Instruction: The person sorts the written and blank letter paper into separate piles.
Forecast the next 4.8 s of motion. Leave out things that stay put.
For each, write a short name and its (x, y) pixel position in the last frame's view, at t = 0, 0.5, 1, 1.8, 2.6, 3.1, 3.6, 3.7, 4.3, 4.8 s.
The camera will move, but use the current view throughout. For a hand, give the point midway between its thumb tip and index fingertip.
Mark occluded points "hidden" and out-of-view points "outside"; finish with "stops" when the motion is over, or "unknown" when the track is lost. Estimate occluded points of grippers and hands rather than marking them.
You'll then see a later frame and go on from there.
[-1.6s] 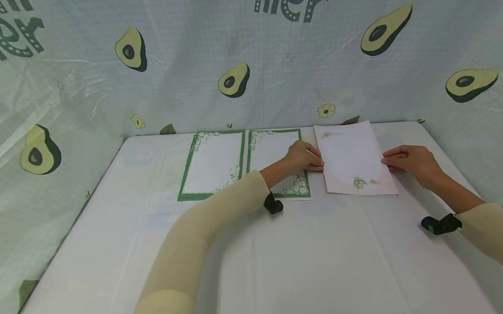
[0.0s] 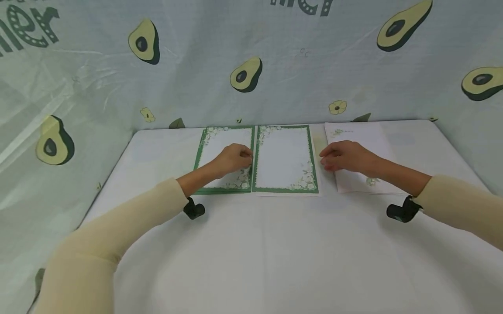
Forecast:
green-bordered letter paper: (285, 157) (290, 158) (288, 158) (290, 156) (290, 159) (291, 154) (286, 150) (285, 149) (277, 145) (268, 146)
left hand: (249, 156) (256, 158) (255, 157) (258, 155) (260, 155) (259, 151) (252, 147) (251, 147) (243, 145) (235, 145)
right hand: (318, 160) (316, 162) (315, 161) (312, 153) (313, 155) (316, 154) (313, 152) (311, 151) (302, 148) (294, 149)

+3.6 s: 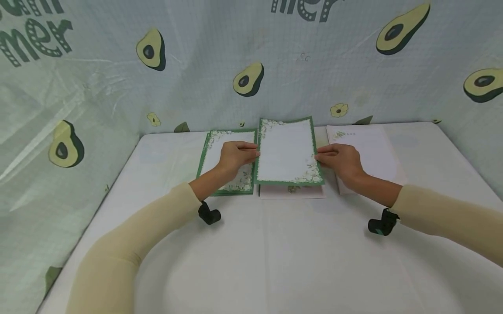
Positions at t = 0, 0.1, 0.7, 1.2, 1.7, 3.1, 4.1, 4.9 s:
green-bordered letter paper: (288, 153) (286, 151) (278, 148) (270, 148) (265, 150) (235, 155) (228, 158) (228, 160)
left hand: (254, 149) (253, 149) (245, 147) (237, 148) (233, 148) (205, 154) (198, 155) (200, 158)
right hand: (314, 154) (312, 154) (304, 150) (295, 151) (290, 152) (259, 155) (251, 158) (250, 160)

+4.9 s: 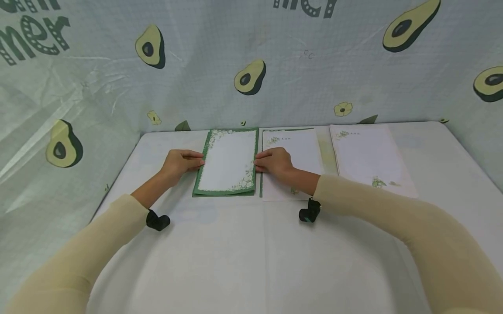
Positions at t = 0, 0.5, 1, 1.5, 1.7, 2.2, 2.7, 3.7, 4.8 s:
pale pink floral letter paper: (294, 162) (294, 162) (294, 162) (294, 162) (294, 162) (294, 162) (296, 163) (297, 162) (297, 144)
left hand: (201, 158) (200, 160) (199, 154) (239, 158) (253, 159) (259, 160) (264, 159) (266, 155) (262, 143)
right hand: (252, 160) (251, 159) (267, 149) (317, 153) (324, 158) (324, 160) (321, 160) (319, 153) (324, 135)

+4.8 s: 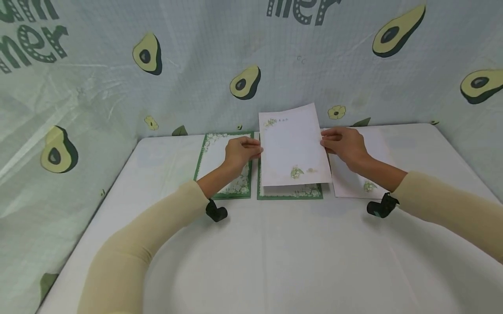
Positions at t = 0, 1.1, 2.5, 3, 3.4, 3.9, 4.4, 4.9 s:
pale pink floral letter paper: (292, 147) (299, 140) (333, 147) (342, 147) (345, 148) (349, 148) (358, 154) (364, 155)
left hand: (258, 146) (264, 140) (297, 143) (306, 145) (308, 146) (312, 145) (321, 151) (327, 151)
right hand: (318, 138) (324, 134) (361, 141) (370, 142) (373, 143) (378, 142) (386, 147) (391, 148)

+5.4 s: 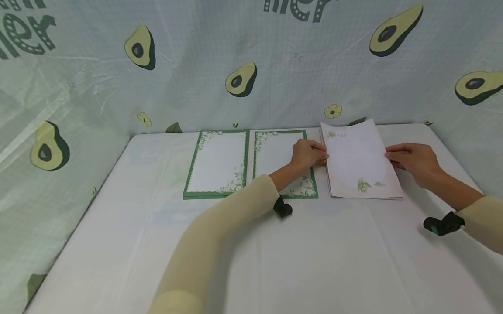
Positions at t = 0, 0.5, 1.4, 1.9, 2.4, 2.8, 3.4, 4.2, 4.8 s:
left hand: (324, 153) (324, 155) (291, 138) (255, 142) (248, 157) (250, 160) (251, 160) (258, 154) (257, 153)
right hand: (383, 151) (384, 153) (365, 146) (327, 153) (310, 157) (309, 159) (308, 159) (307, 151) (310, 151)

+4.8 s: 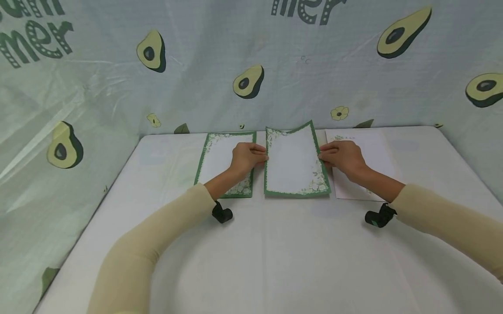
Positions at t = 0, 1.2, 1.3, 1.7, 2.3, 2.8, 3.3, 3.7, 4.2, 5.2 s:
green-bordered letter paper: (294, 161) (294, 155) (293, 155) (293, 153) (291, 150) (285, 149) (281, 148) (280, 147) (277, 152) (265, 153)
left hand: (264, 154) (260, 150) (260, 149) (260, 149) (257, 147) (251, 146) (248, 147) (247, 147) (245, 147) (233, 146)
right hand: (316, 152) (318, 149) (319, 149) (319, 147) (318, 145) (311, 146) (308, 147) (307, 147) (303, 149) (290, 150)

